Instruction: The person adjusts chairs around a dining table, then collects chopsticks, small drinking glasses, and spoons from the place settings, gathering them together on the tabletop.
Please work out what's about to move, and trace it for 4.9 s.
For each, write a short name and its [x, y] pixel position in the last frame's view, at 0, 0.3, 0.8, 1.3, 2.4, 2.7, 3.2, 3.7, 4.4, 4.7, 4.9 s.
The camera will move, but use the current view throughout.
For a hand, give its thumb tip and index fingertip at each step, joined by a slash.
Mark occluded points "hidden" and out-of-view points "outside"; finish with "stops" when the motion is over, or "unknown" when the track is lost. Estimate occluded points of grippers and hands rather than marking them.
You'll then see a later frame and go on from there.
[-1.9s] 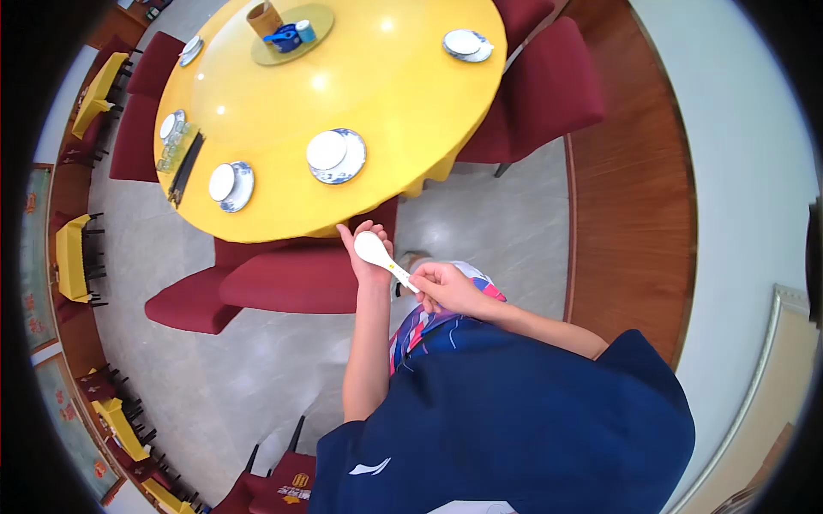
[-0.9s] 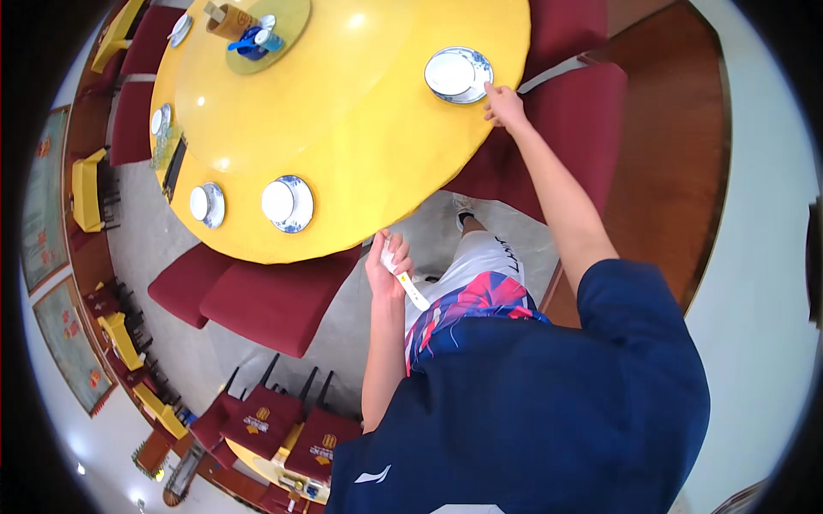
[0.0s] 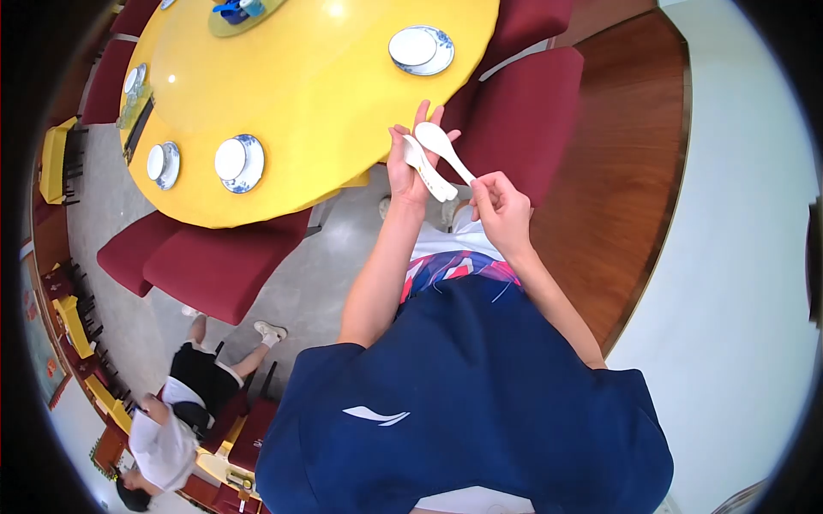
stack of white ceramic spoons: [426, 168] [494, 169] [606, 133] [609, 38] outside outside outside outside outside outside outside
white ceramic spoon: [441, 146] [504, 152] hidden hidden hidden hidden hidden hidden hidden hidden hidden
left hand: [389, 128]/[399, 127] [462, 126]/[475, 122] [602, 98]/[592, 91] [595, 13]/[590, 8] outside outside outside outside outside outside outside
right hand: [477, 183]/[475, 189] [525, 187]/[527, 190] [615, 150]/[604, 163] [620, 57]/[617, 57] outside outside outside outside outside outside unknown

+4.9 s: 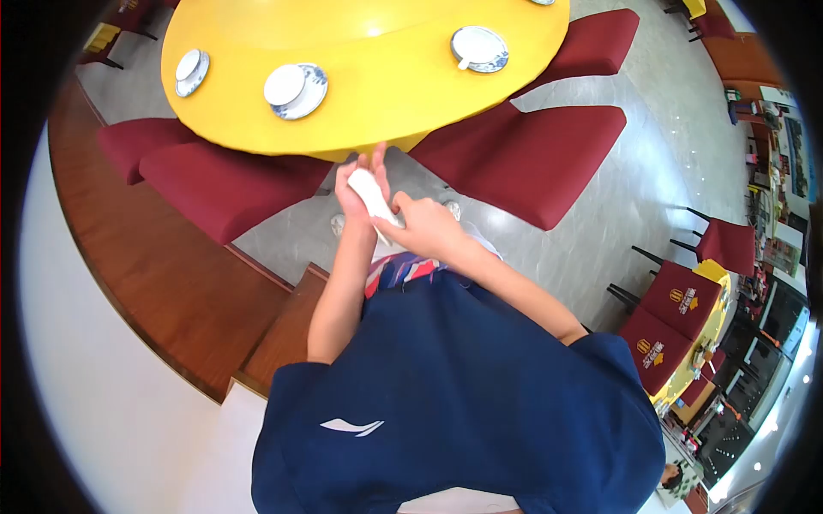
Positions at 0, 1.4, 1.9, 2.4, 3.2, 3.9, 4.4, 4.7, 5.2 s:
stack of white ceramic spoons: [373, 200] [598, 155] [663, 129] [651, 59] [651, 60] [636, 16] outside outside outside
white ceramic spoon: [473, 54] [613, 144] hidden hidden hidden hidden hidden hidden hidden
left hand: [351, 165]/[360, 160] [589, 123]/[584, 110] [653, 100]/[648, 96] [636, 38]/[638, 39] [632, 54]/[635, 50] [623, 8]/[619, 1] outside outside outside
right hand: [383, 214]/[405, 206] [629, 164]/[635, 168] [672, 142]/[665, 140] [662, 69]/[660, 75] outside/[558, 2] [654, 3]/[657, 10] outside outside outside

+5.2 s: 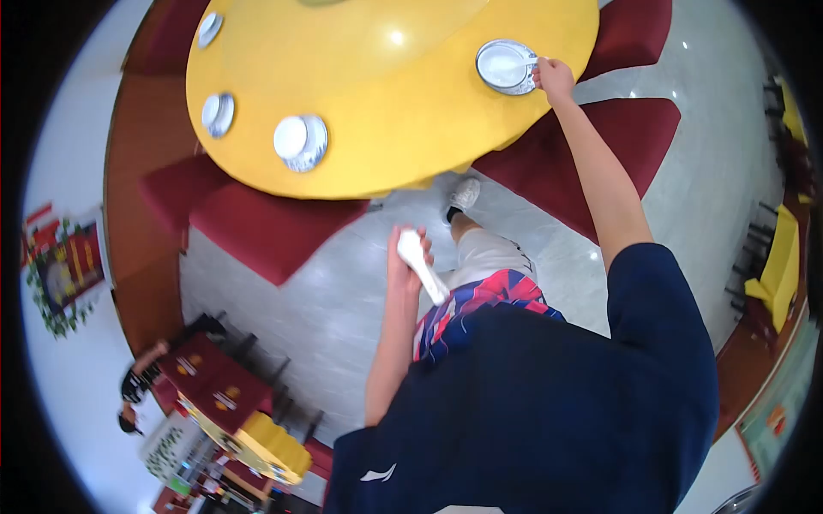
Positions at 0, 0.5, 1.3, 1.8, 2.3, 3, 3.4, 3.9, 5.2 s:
stack of white ceramic spoons: [420, 263] [553, 236] [711, 168] [715, 57] outside hidden hidden outside outside
white ceramic spoon: [513, 62] [566, 234] hidden hidden hidden hidden hidden hidden hidden
left hand: [391, 226]/[408, 227] [519, 201]/[543, 200] [690, 134]/[695, 129] [693, 33]/[694, 36] outside outside unknown
right hand: [536, 61]/[534, 67] [598, 245]/[587, 257] [726, 185]/[723, 200] [734, 78]/[739, 94] [705, 1]/outside unknown

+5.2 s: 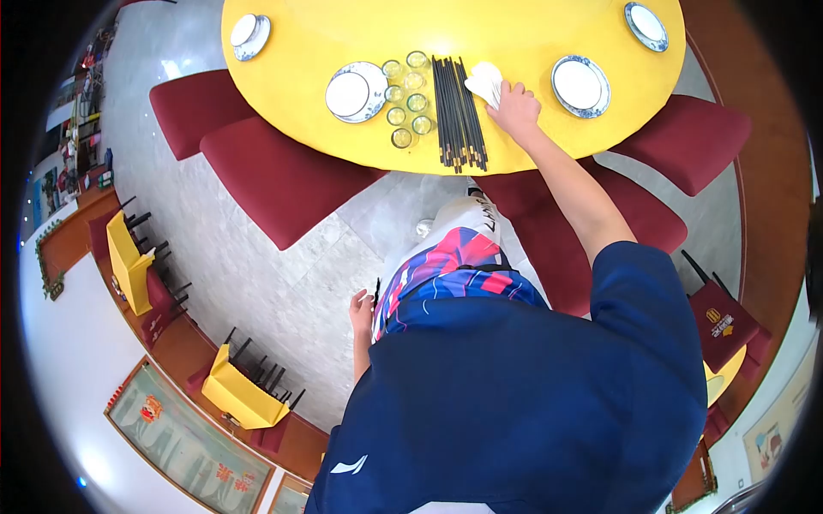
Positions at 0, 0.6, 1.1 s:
right hand: [489, 108]/[509, 89] [491, 93]/[514, 77] [470, 95]/[488, 58]

